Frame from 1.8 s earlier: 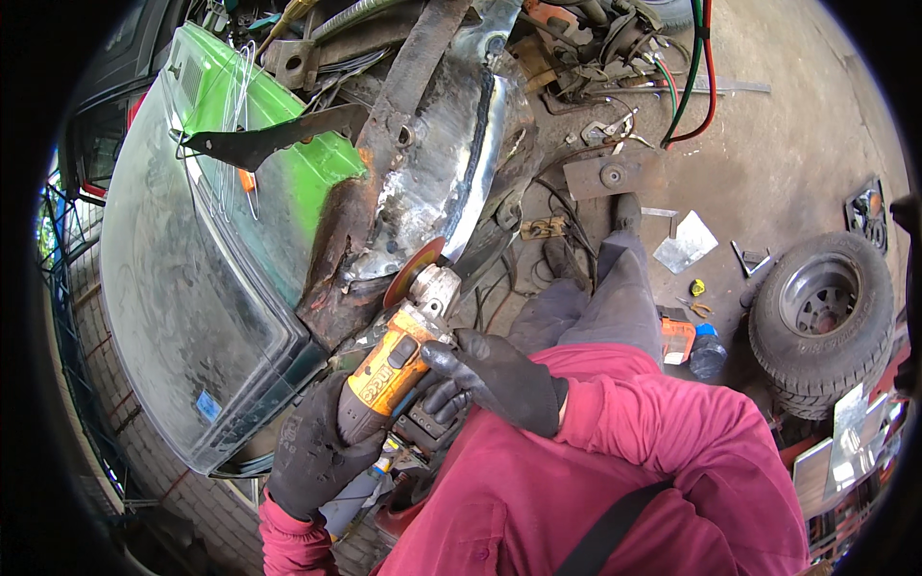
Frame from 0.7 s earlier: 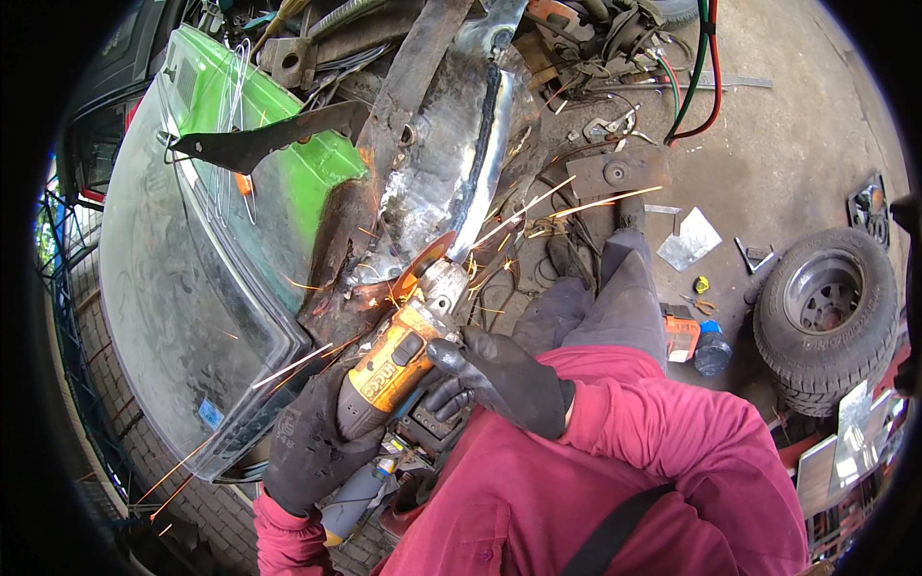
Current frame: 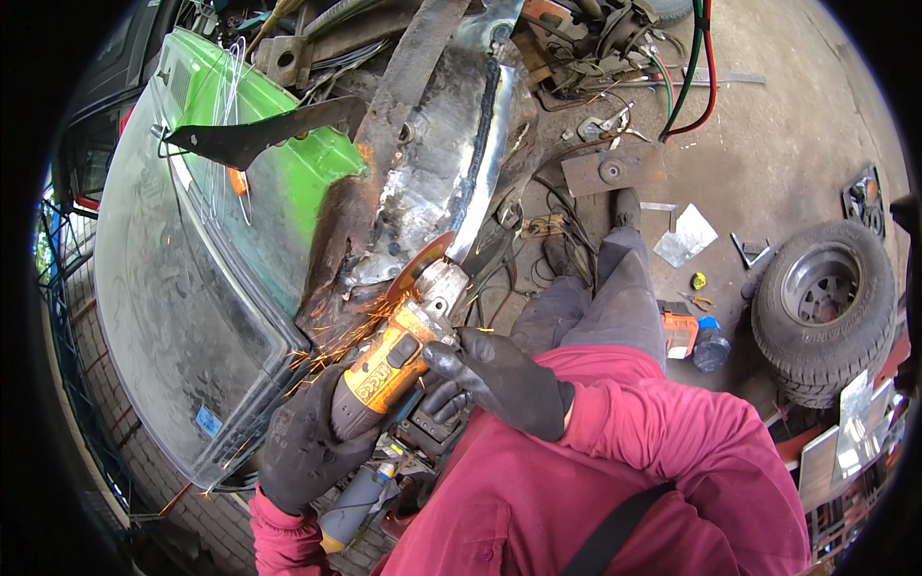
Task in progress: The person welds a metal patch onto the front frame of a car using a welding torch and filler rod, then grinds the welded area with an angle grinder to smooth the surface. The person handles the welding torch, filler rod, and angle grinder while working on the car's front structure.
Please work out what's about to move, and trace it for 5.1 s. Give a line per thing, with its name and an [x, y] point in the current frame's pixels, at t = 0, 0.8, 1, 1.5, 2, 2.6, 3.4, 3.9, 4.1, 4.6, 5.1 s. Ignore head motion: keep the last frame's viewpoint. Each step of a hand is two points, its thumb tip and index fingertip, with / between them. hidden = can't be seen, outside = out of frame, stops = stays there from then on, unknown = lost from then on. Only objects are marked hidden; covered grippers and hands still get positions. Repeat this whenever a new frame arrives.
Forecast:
left hand: [370, 435]/[340, 374] [374, 423]/[343, 358] [374, 424]/[343, 360] [372, 424]/[339, 357] [374, 427]/[346, 362] [377, 430]/[349, 366] [376, 425]/[347, 358] stops

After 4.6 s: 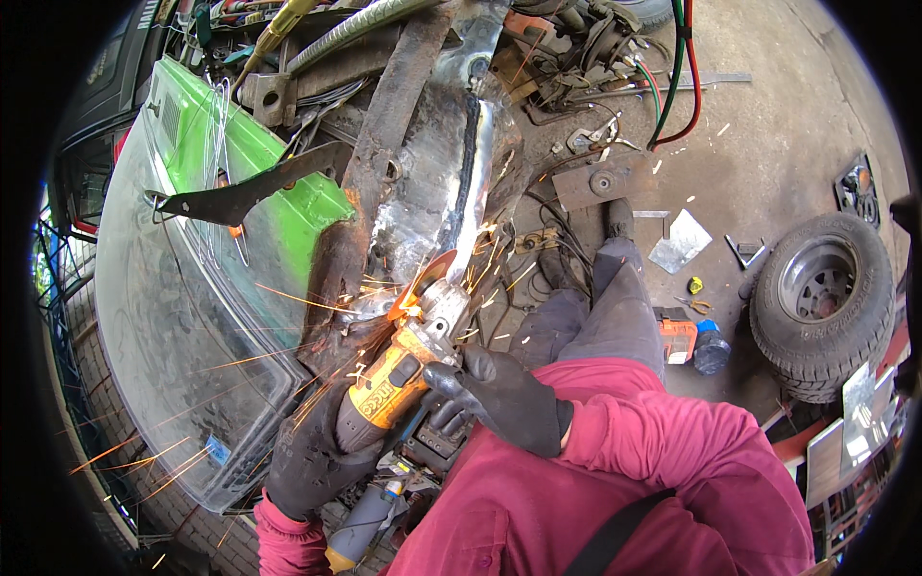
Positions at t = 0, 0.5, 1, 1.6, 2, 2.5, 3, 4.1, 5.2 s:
orange angle grinder: [401, 360] [402, 361] [399, 363] [394, 385] [395, 376] [402, 362] [403, 359] [407, 355] [407, 382]
left hand: [378, 448]/[348, 385] [383, 448]/[351, 384] [380, 450]/[349, 388] [380, 467]/[346, 405] [382, 460]/[352, 399] [383, 449]/[354, 387] [385, 448]/[355, 385] [389, 444]/[358, 382] [407, 463]/[373, 408]
right hand: [428, 369]/[424, 373] [431, 366]/[425, 372] [427, 371]/[424, 378] [419, 400]/[425, 400] [422, 390]/[429, 397] [430, 370]/[429, 377] [433, 365]/[430, 377] [435, 362]/[432, 377] [429, 396]/[445, 397]

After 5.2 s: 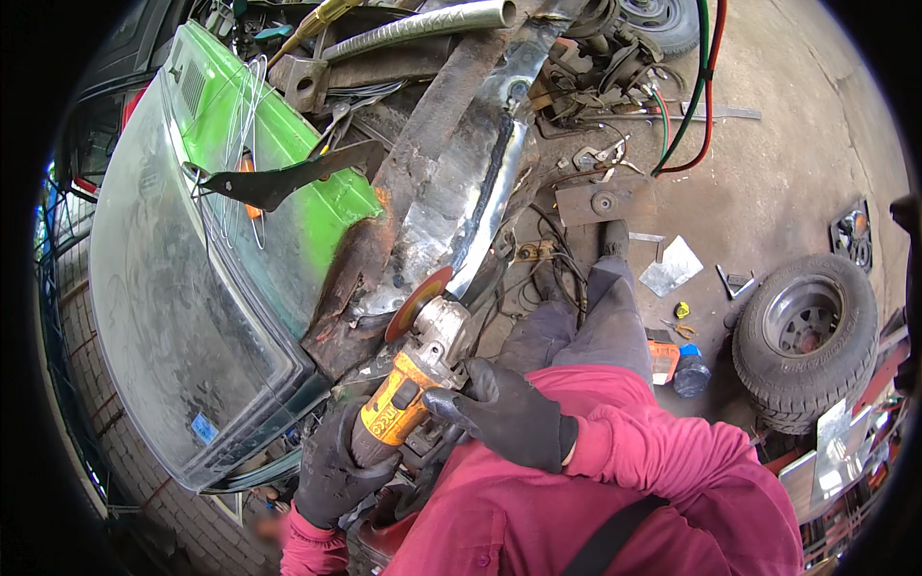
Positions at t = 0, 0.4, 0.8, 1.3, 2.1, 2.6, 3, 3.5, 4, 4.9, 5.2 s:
orange angle grinder: [406, 379] [414, 369] [421, 360] [494, 349] [458, 350] [411, 357] stops
left hand: [398, 458]/[369, 401] [401, 450]/[372, 395] [410, 443]/[377, 383] [472, 435]/[427, 370] [443, 434]/[400, 368] [399, 441]/[366, 374] [398, 438]/[366, 377] [403, 442]/[371, 376] [406, 444]/[373, 382] stops
right hand: [429, 395]/[442, 397] [439, 381]/[453, 386] [449, 370]/[451, 373] [531, 350]/[518, 328] [489, 349]/[483, 340] [436, 371]/[437, 373] [437, 375]/[435, 367] [441, 368]/[443, 373] [441, 367]/[446, 366] stops

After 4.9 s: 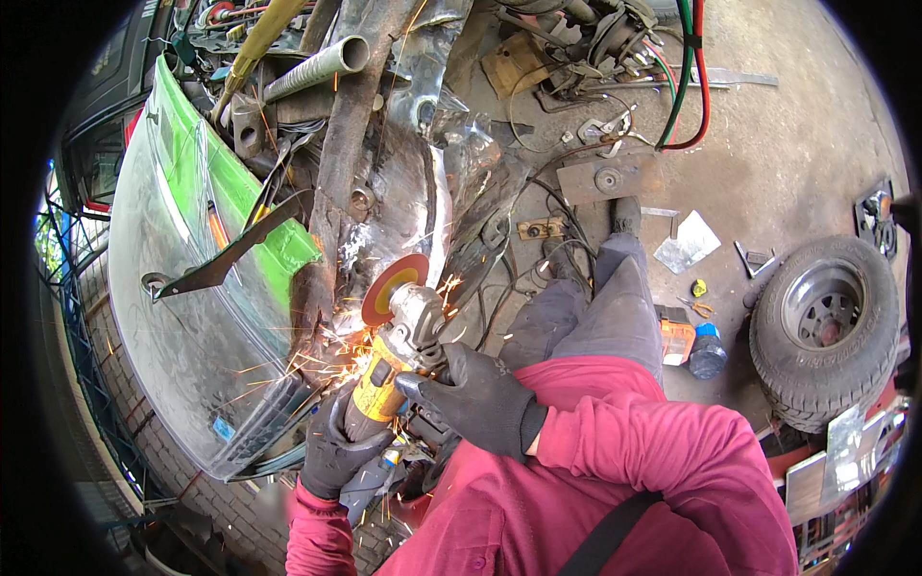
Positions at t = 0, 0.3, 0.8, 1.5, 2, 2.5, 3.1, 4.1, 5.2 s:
orange angle grinder: [388, 364] [388, 364] [388, 363] [392, 354] [393, 348] [394, 342] [397, 337] [398, 329] [398, 322]
left hand: [391, 439]/[359, 388] [392, 436]/[360, 385] [393, 437]/[360, 384] [396, 435]/[362, 375] [396, 432]/[362, 373] [397, 430]/[363, 371] [400, 427]/[365, 367] [403, 419]/[368, 360] [401, 414]/[365, 351]
right hand: [402, 383]/[417, 374] [404, 382]/[422, 375] [407, 377]/[418, 371] [410, 371]/[415, 367] [411, 363]/[416, 362] [414, 354]/[418, 357] [414, 349]/[420, 344] [418, 338]/[416, 344] [416, 333]/[420, 340]

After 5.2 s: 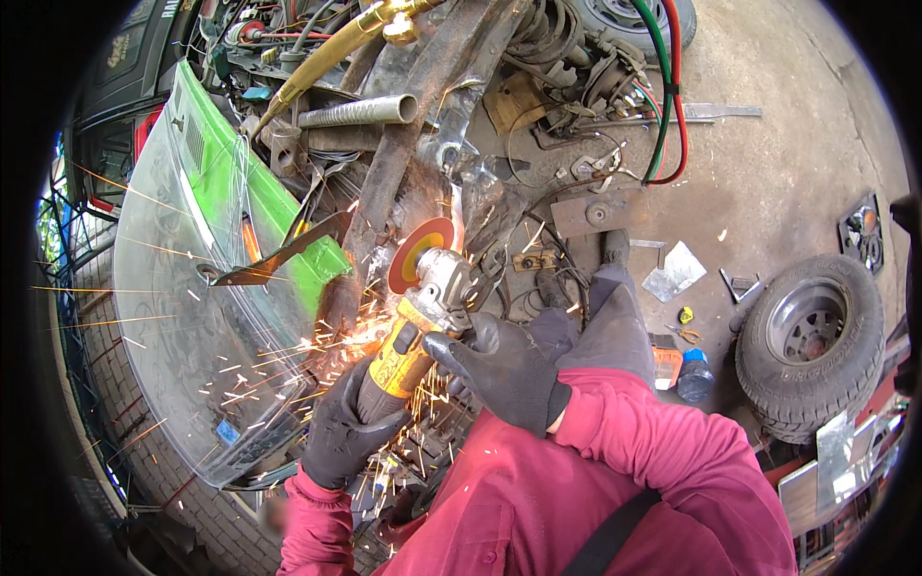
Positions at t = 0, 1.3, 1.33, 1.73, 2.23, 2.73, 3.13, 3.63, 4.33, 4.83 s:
orange angle grinder: [411, 333] [407, 332] [407, 332] [407, 325] [406, 321] [405, 318] [404, 313] [403, 309] [407, 314] [411, 371]
left hand: [408, 418]/[376, 360] [404, 418]/[375, 356] [404, 417]/[374, 356] [402, 412]/[372, 350] [403, 413]/[372, 349] [403, 412]/[370, 344] [402, 411]/[368, 343] [404, 414]/[368, 342] [411, 417]/[377, 350] [425, 449]/[388, 397]
right hand: [429, 340]/[430, 349] [429, 340]/[429, 341] [429, 340]/[427, 340] [428, 332]/[431, 334] [428, 326]/[426, 330] [430, 324]/[432, 332] [429, 319]/[433, 329] [427, 320]/[432, 314] [427, 323]/[430, 328] [431, 386]/[446, 373]

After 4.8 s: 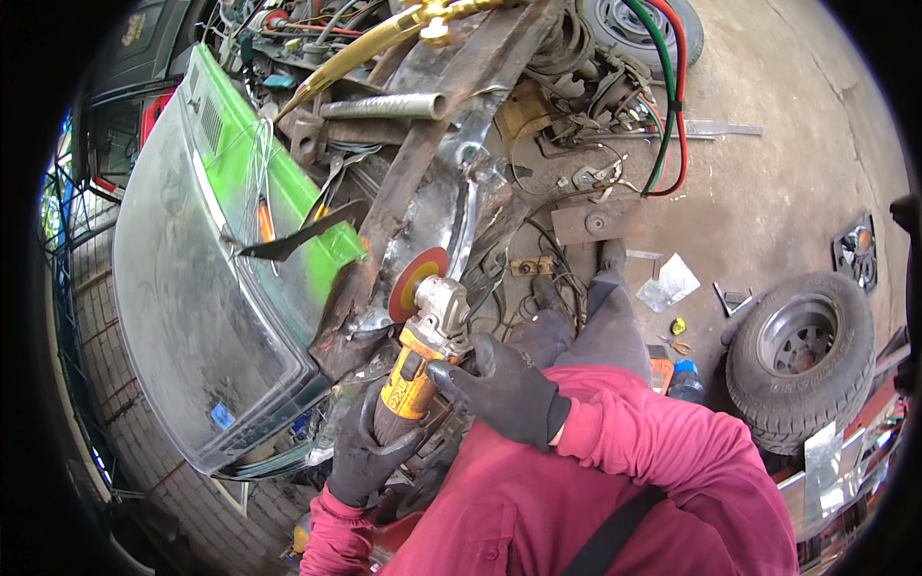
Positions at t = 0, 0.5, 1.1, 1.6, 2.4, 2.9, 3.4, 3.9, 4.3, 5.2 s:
orange angle grinder: [415, 359] [401, 388] [399, 372] [400, 367] [398, 360] [396, 360] [400, 358] [402, 354] [406, 350] [410, 345]
left hand: [423, 437]/[390, 384] [401, 450]/[376, 404] [396, 442]/[371, 392] [392, 437]/[366, 386] [387, 437]/[359, 384] [385, 432]/[363, 381] [388, 427]/[361, 376] [391, 427]/[368, 372] [397, 426]/[376, 374] [401, 423]/[376, 371]
right hand: [435, 373]/[448, 363] [411, 404]/[421, 377] [414, 387]/[419, 364] [418, 379]/[423, 371] [418, 368]/[422, 355] [416, 374]/[428, 374] [420, 371]/[427, 367] [420, 362]/[427, 369] [426, 355]/[423, 363] [430, 346]/[427, 368]

